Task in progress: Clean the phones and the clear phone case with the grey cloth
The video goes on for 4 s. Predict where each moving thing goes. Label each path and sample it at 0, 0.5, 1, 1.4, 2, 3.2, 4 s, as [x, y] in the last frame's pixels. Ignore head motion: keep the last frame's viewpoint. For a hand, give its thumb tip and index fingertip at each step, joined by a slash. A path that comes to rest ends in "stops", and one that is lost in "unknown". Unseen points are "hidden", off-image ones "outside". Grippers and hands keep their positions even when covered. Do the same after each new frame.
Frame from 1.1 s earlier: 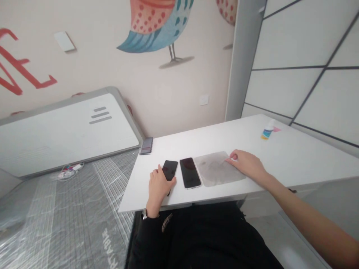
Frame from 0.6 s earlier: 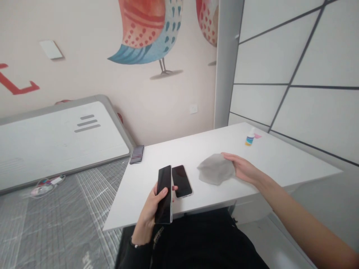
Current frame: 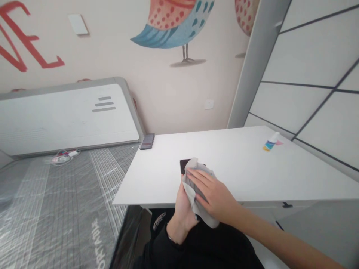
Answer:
black smartphone: hidden hidden hidden [193, 185] [198, 181] [197, 182] hidden
grey cleaning cloth: [198, 191] [200, 181] [198, 190] [197, 186] [203, 170] [202, 174] [198, 176]
left hand: [188, 175]/[203, 170] [186, 174]/[204, 167] [185, 168]/[208, 167] [184, 165]/[205, 162] [185, 163]/[204, 158] [183, 165]/[203, 160] [185, 166]/[204, 165]
right hand: [195, 190]/[183, 173] [194, 186]/[195, 163] [197, 192]/[193, 169] [197, 189]/[190, 165] [196, 178]/[202, 156] [193, 186]/[200, 158] [194, 187]/[198, 159]

